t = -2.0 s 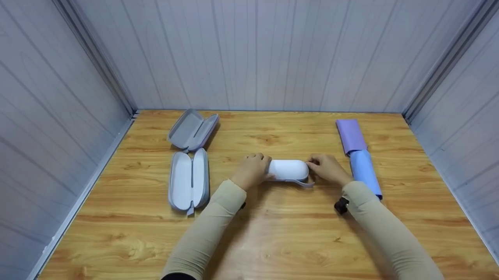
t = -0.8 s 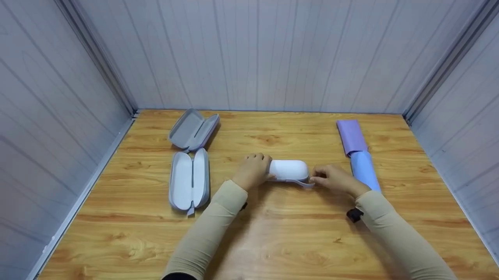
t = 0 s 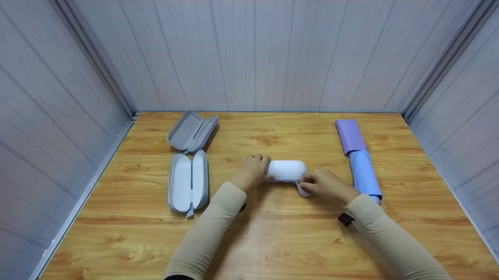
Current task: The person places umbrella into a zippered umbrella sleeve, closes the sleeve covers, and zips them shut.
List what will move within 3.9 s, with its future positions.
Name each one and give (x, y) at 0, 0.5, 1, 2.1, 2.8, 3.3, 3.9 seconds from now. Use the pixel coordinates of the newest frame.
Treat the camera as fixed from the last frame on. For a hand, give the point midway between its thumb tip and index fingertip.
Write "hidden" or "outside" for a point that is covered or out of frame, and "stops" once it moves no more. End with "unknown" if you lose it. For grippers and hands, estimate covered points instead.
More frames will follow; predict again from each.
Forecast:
white zippered umbrella case: (280, 170) (280, 171) (280, 170) (280, 171) (283, 166) (294, 157) (296, 158)
right hand: (298, 185) (298, 186) (296, 172) (284, 172) (290, 169) (297, 165) (297, 170)

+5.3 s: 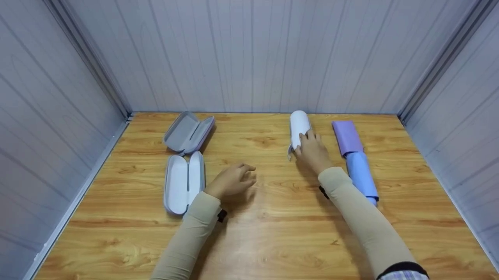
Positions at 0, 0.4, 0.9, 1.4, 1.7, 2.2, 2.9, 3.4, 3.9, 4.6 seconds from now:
white zippered umbrella case: (301, 131) (300, 125) (300, 122) stops
left hand: (253, 174) (251, 177) (249, 178) (248, 178) (247, 177) (246, 176) (241, 173) (225, 167) (190, 164) (165, 171)
right hand: (297, 140) (297, 135) (297, 133) (298, 132) (298, 133) (299, 139) (295, 155) (290, 162) (278, 166) (267, 172)

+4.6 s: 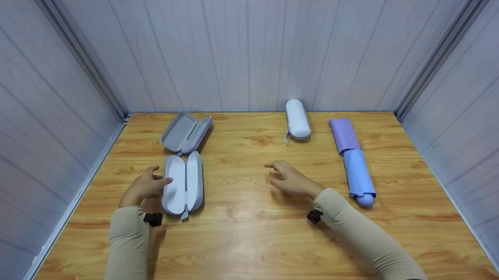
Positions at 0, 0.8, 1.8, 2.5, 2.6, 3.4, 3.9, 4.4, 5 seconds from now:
light blue zippered umbrella case: (183, 183) (192, 184) (232, 187) (248, 187) (251, 186) (266, 181) stops
left hand: (163, 172) (174, 177) (214, 176) (230, 175) (233, 175) (248, 169) stops
right hand: (265, 171) (258, 171) (251, 170) (260, 170) (263, 169) (279, 168) (281, 167) (302, 165) (343, 155)

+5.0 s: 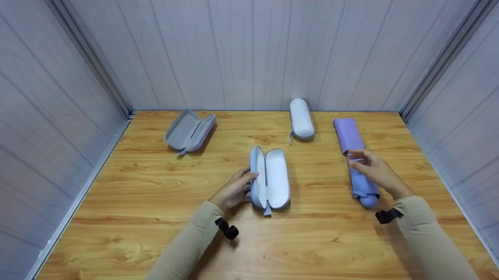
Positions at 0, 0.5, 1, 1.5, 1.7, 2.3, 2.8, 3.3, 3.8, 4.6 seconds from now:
folded blue umbrella: (363, 177) (363, 177) (362, 178) (362, 178) (362, 178) (358, 178) (344, 169) (324, 164) (294, 170) (284, 172)
right hand: (347, 155) (362, 159) (358, 162) (357, 162) (357, 163) (353, 162) (342, 154) (321, 149) (290, 152) (279, 154)

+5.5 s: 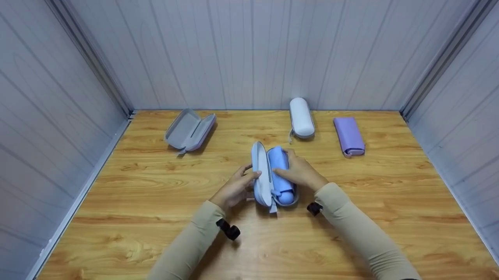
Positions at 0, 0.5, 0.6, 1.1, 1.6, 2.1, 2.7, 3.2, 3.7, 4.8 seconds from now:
light blue zippered umbrella case: (272, 177) (274, 176) (274, 176) (275, 176) (277, 175) (279, 175) (280, 176) (282, 176) (286, 177) (287, 171)
left hand: (256, 166) (259, 164) (259, 163) (261, 164) (267, 167) (271, 166) (278, 168) (282, 170) (286, 175) (272, 170)
right hand: (276, 156) (279, 157) (279, 157) (287, 161) (288, 163) (287, 165) (289, 164) (295, 161) (300, 153) (304, 163)

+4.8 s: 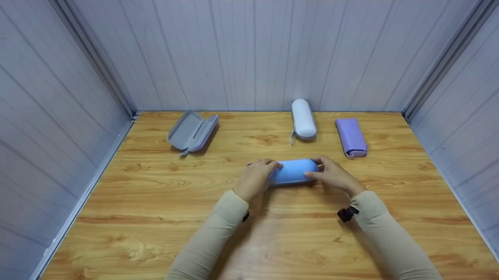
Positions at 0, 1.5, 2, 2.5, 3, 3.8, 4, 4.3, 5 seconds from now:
right hand: (306, 164) (299, 157) (305, 159) (308, 162) (314, 165) (318, 176) (317, 179) (317, 180) (310, 183)

